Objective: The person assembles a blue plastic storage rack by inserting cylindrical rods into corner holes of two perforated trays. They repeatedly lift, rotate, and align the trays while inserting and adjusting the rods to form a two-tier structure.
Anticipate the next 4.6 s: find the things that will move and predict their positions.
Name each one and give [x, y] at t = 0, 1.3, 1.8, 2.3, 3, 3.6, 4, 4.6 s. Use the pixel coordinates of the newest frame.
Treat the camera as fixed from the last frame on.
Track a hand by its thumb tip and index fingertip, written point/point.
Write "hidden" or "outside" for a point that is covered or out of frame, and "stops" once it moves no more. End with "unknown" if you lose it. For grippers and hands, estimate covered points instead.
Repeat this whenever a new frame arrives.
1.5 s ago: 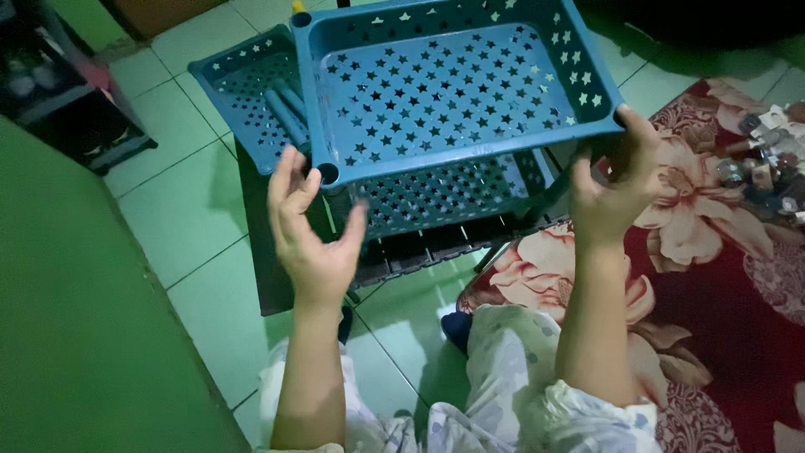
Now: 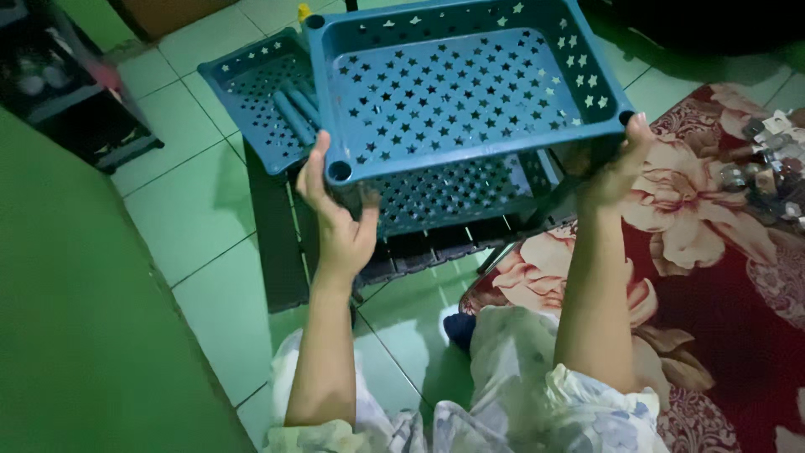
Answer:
blue two-tier plastic rack: [459, 120] [465, 177] [512, 150] [475, 156] [455, 130] [450, 125] [453, 118] [454, 115]
left hand: [372, 192]/[315, 154] [457, 297]/[427, 263] [461, 412]/[473, 341] [342, 200]/[325, 167] [348, 221]/[322, 201] [350, 224]/[327, 204] [365, 226]/[336, 208] [366, 225]/[336, 209]
right hand: [647, 117]/[609, 125] [478, 309]/[492, 296] [596, 230]/[595, 226] [584, 193]/[582, 173] [545, 106]/[532, 100] [585, 176]/[658, 139] [581, 135]/[643, 92] [581, 131]/[642, 97]

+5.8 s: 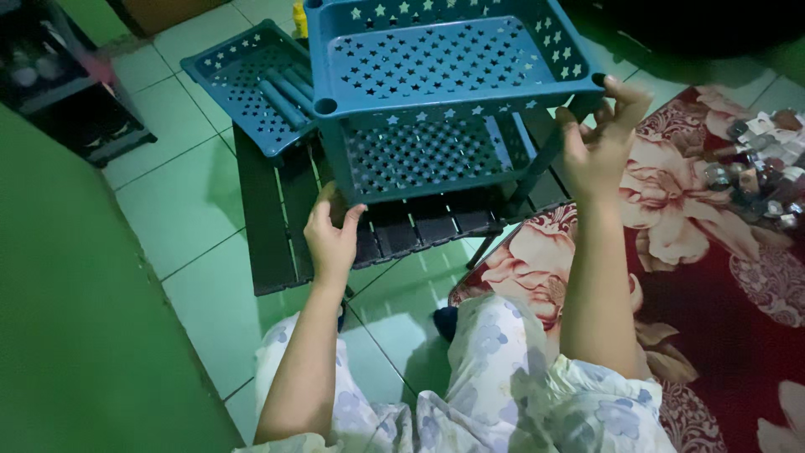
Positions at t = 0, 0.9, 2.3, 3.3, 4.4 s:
left hand: [362, 202]/[335, 184] [362, 200]/[344, 178] [364, 199]/[346, 184] [312, 38]/[309, 17] [352, 63]/[330, 33]
right hand: [560, 113]/[606, 90] [346, 132]/[320, 85] [371, 143]/[324, 114] outside [536, 24]/[564, 15]

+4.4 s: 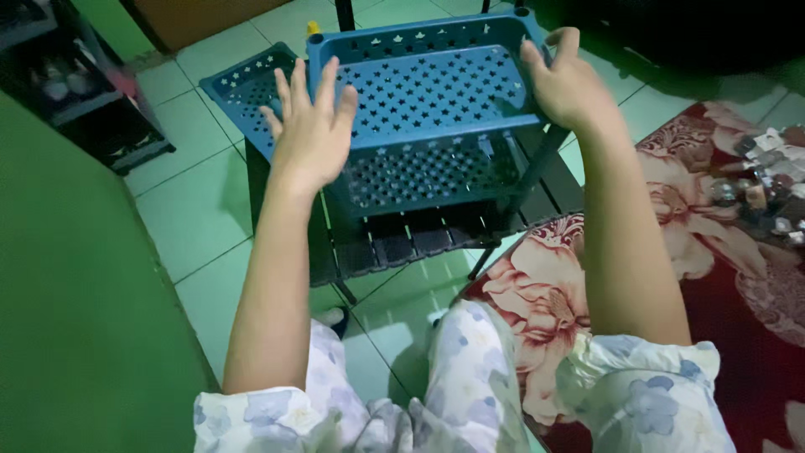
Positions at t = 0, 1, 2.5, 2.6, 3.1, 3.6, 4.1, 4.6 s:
left hand: [350, 88]/[332, 60] [349, 168]/[320, 103] [351, 196]/[344, 184] [350, 197]/[345, 185] [352, 197]/[344, 183] [352, 199]/[346, 191] [352, 199]/[347, 193] [354, 204]/[341, 183]
right hand: [531, 50]/[560, 41] [531, 149]/[538, 158] [535, 150]/[541, 162] [535, 148]/[542, 165] [633, 69]/[609, 56] [521, 61]/[525, 49] [513, 62]/[524, 44] [624, 63]/[592, 62]

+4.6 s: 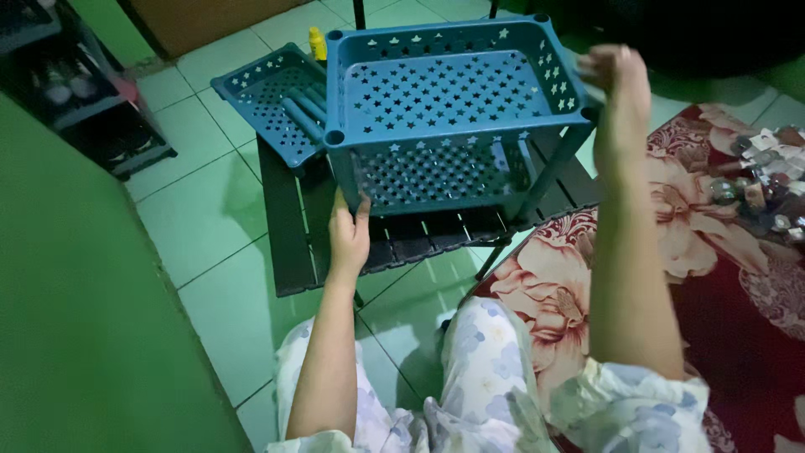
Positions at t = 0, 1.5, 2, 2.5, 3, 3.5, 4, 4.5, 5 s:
left hand: [365, 200]/[352, 180] [365, 200]/[358, 185] [372, 215]/[346, 187] [377, 220]/[360, 197] [378, 222]/[359, 190] stops
right hand: [630, 60]/[597, 60] [551, 155]/[543, 163] [544, 160]/[543, 161] [555, 146]/[553, 149] [553, 145]/[550, 155] [552, 149]/[549, 150] [556, 134]/[555, 139] stops

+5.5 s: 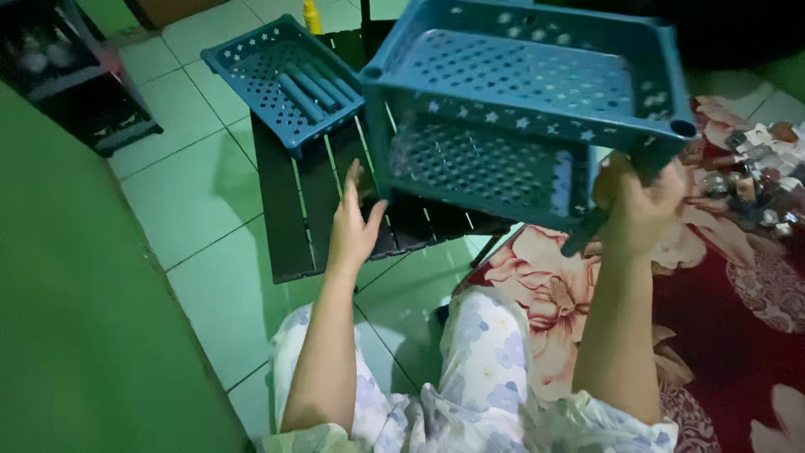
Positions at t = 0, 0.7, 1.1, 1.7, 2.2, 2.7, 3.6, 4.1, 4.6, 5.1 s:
blue two-tier plastic rack: [513, 123] [549, 134] [511, 128] [485, 103] [481, 94] [483, 96] [478, 104] stops
left hand: [384, 200]/[352, 157] [409, 229]/[394, 191] [417, 231]/[400, 221] [460, 244]/[407, 178] [411, 221]/[390, 182] [398, 208]/[375, 179] [393, 211]/[388, 189] [392, 212]/[387, 188] stops
right hand: [618, 163]/[622, 165] [428, 132]/[449, 131] [368, 133]/[394, 121] [345, 125]/[376, 95] [566, 189]/[541, 176] [601, 124]/[603, 102] [583, 119]/[582, 125] [583, 120]/[587, 126] [579, 125]/[585, 135] [654, 81]/[603, 88]

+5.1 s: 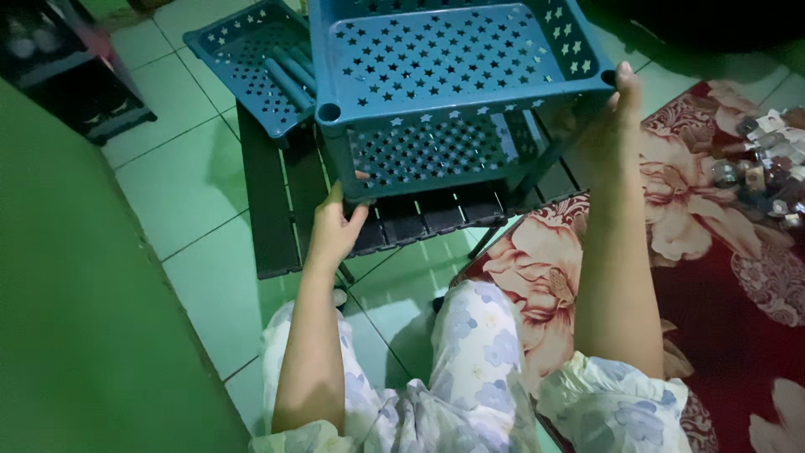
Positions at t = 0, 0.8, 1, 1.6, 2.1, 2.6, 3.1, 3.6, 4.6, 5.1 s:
blue two-tier plastic rack: [449, 94] [449, 94] [448, 94] [456, 93] [454, 94] [454, 92] [457, 89] [455, 86] [466, 92] [441, 98]
left hand: [366, 203]/[361, 177] [365, 207]/[359, 180] [367, 202]/[358, 173] [372, 206]/[342, 169] [368, 202]/[345, 174] [369, 202]/[346, 172] [367, 200]/[344, 167] [368, 200]/[343, 168] [368, 198]/[344, 165] [366, 204]/[335, 173]
right hand: [628, 69]/[578, 76] [629, 71]/[574, 108] [639, 86]/[573, 97] [649, 101]/[581, 107] [633, 87]/[592, 104] [629, 84]/[588, 104] [651, 95]/[662, 76] [251, 81]/[273, 58] [260, 83]/[271, 36] [608, 125]/[609, 109]

